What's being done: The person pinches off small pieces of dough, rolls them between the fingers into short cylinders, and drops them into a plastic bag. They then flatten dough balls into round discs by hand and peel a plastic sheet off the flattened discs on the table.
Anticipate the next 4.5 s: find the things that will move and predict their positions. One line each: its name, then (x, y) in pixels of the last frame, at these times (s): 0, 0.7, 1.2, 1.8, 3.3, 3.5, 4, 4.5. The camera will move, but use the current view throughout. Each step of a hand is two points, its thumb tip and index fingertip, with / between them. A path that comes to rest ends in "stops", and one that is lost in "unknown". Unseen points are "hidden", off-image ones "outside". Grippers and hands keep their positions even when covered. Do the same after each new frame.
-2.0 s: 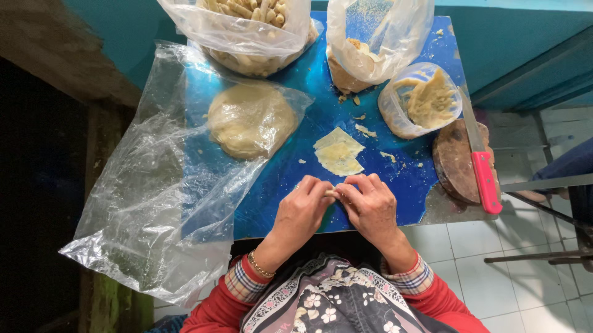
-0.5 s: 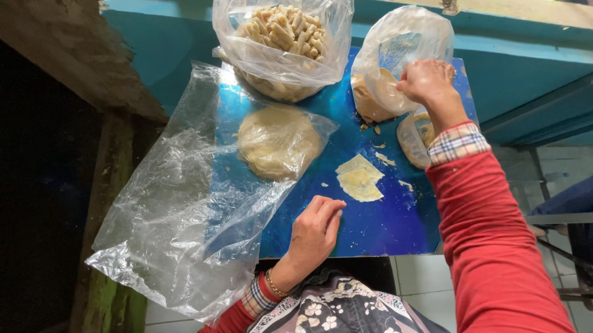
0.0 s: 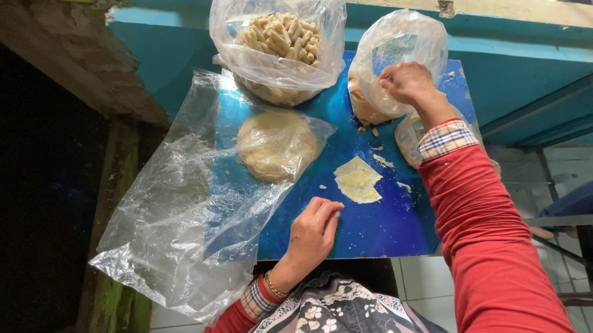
small plastic spoon: hidden (411, 71) (369, 173) (366, 182) hidden hidden hidden hidden
small pastry wrapper piece: (359, 184) (359, 184) (359, 184) (359, 184) (359, 184) (359, 182) (359, 184) (356, 220)
left hand: (336, 213)/(339, 207) (333, 208)/(336, 202) (334, 193)/(340, 182) (338, 197)/(352, 182) (332, 172)/(329, 171) (337, 172)/(334, 167) (336, 173)/(334, 167) (340, 214)/(341, 209)
right hand: (378, 80)/(378, 77) (427, 67)/(427, 68) (386, 171)/(385, 170) (377, 190)/(377, 181) (366, 191)/(374, 189) (367, 187)/(373, 186) (368, 180)/(371, 180) (363, 213)/(363, 210)

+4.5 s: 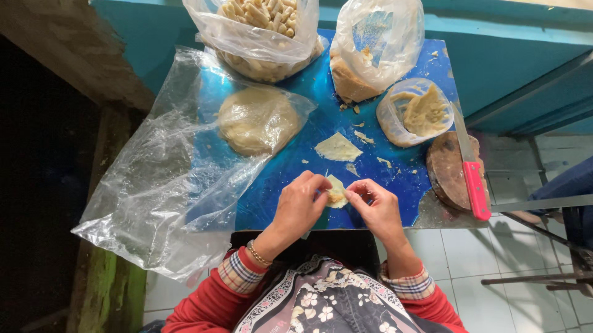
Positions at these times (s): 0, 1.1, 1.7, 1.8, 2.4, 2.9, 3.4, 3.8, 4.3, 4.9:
small pastry wrapper piece: (335, 193) (331, 187) (329, 184) (329, 183) (334, 183) (331, 179) (324, 174) (328, 132) hidden hidden
left hand: (326, 193)/(326, 189) (328, 199)/(326, 199) (328, 199)/(326, 196) (328, 195)/(324, 196) (324, 190)/(327, 187) (329, 180)/(324, 181) (329, 175)/(330, 173) (327, 172)/(328, 166) (333, 181)/(329, 167) (340, 177)/(332, 152)
right hand: (349, 193)/(350, 191) (335, 196)/(337, 192) (334, 193)/(336, 188) (334, 193)/(336, 187) (336, 191)/(336, 182) (333, 193)/(335, 169) (337, 178)/(336, 166) (350, 133)/(347, 128) outside (358, 55)/(369, 52)

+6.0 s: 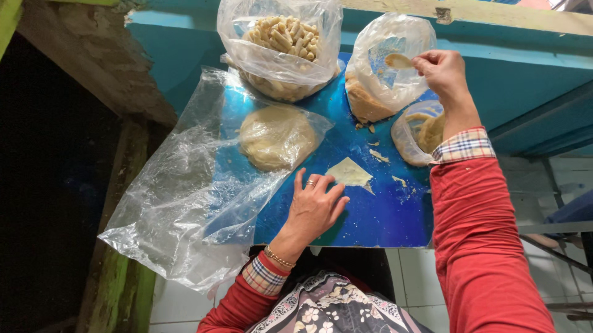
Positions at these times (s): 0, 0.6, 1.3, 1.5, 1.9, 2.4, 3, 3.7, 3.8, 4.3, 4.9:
small plastic spoon: (403, 61) (368, 149) (363, 161) (403, 86) (390, 69) (365, 152) (354, 172) (383, 121) (397, 79) hidden hidden
left hand: (346, 200)/(340, 189) (332, 189)/(330, 180) (337, 196)/(333, 186) (336, 197)/(332, 187) (335, 194)/(332, 185) (330, 185)/(329, 172) (321, 181)/(323, 168) (320, 173)/(318, 168) (322, 170)/(320, 167) (335, 171)/(331, 169) (332, 171)/(330, 161)
right hand: (407, 57)/(407, 58) (379, 145)/(378, 142) (384, 163)/(376, 155) (414, 92)/(411, 89) (395, 62)/(394, 60) (378, 149)/(376, 146) (367, 178)/(361, 169) (401, 123)/(399, 117) (409, 82)/(406, 77) (365, 176)/(372, 172) (361, 174)/(368, 170)

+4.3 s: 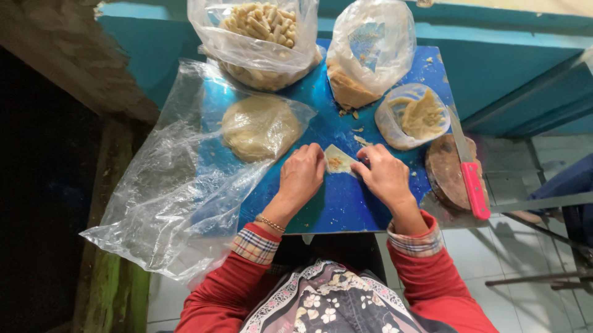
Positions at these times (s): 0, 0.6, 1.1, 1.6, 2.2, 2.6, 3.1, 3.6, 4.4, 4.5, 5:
small pastry wrapper piece: (338, 161) (335, 160) (334, 160) (333, 159) (332, 154) (331, 161) (331, 164) (334, 175) stops
left hand: (323, 160)/(319, 158) (319, 160)/(317, 150) (324, 157)/(323, 154) (322, 161)/(323, 154) (326, 162)/(323, 153) (325, 164)/(323, 164) (322, 161)/(320, 160) (326, 176)/(323, 178) (326, 178)/(328, 176) stops
right hand: (353, 164)/(359, 159) (349, 161)/(356, 157) (338, 158)/(343, 146) (337, 164)/(336, 154) (331, 168)/(329, 158) (330, 167)/(335, 163) (332, 175)/(332, 170) (334, 184)/(337, 179) (349, 171)/(345, 167) (373, 156)/(375, 146) (378, 164)/(359, 153)

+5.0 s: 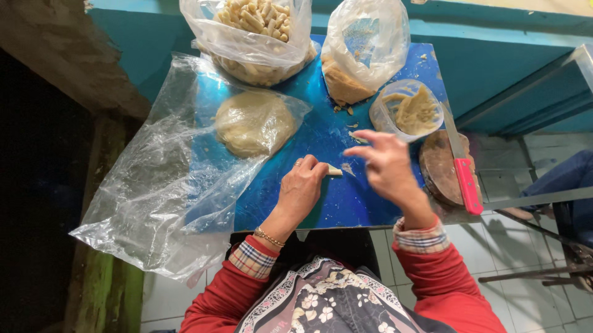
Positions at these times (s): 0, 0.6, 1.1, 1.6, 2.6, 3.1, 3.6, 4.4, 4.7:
small pastry wrapper piece: (333, 171) (329, 168) (329, 165) (338, 153) hidden hidden hidden hidden hidden
round stack of dough sheets: (255, 123) (255, 123) (255, 123) (255, 123) (255, 123) (255, 123) (255, 123) (269, 114) (270, 130)
large clear plastic bag: (176, 171) (176, 171) (176, 171) (176, 171) (176, 171) (232, 196) (244, 193) (227, 168) (230, 188)
left hand: (320, 174)/(324, 172) (322, 171)/(323, 171) (324, 167)/(326, 167) (320, 171)/(325, 165) (168, 232)/(126, 235) (293, 229)/(297, 225) (287, 216)/(289, 210) (251, 107)/(218, 85) (274, 106)/(254, 81)
right hand: (373, 161)/(354, 149) (337, 176)/(334, 167) (336, 170)/(336, 162) (342, 151)/(341, 135) (342, 189)/(350, 163) (326, 219)/(326, 176) (356, 207)/(362, 198) (346, 251)/(350, 250) (349, 213)/(352, 204)

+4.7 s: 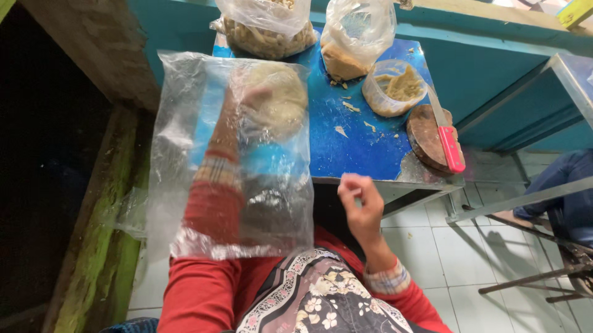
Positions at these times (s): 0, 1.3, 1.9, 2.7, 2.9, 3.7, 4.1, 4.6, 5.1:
round stack of dough sheets: (272, 97) (75, 97) (313, 84) (295, 125) (296, 127) stops
large clear plastic bag: (232, 155) (230, 124) (177, 131) stops
plastic tub of paste: (395, 88) (395, 88) (395, 88) (395, 88) (394, 89) (408, 70) stops
left hand: (277, 83)/(261, 63) (93, 119)/outside (305, 62)/(296, 47) (279, 124)/(273, 112) (280, 127)/(273, 116) (280, 130)/(273, 118) (278, 131)/(272, 121) (281, 131)/(275, 119) (285, 130)/(278, 118)
right hand: (342, 186)/(346, 177) (290, 58)/(297, 51) (352, 78)/(348, 75) (377, 162)/(385, 148) (390, 139)/(400, 121) (408, 166)/(441, 143) (391, 165)/(423, 142) (366, 120)/(371, 108) (367, 131)/(355, 127)

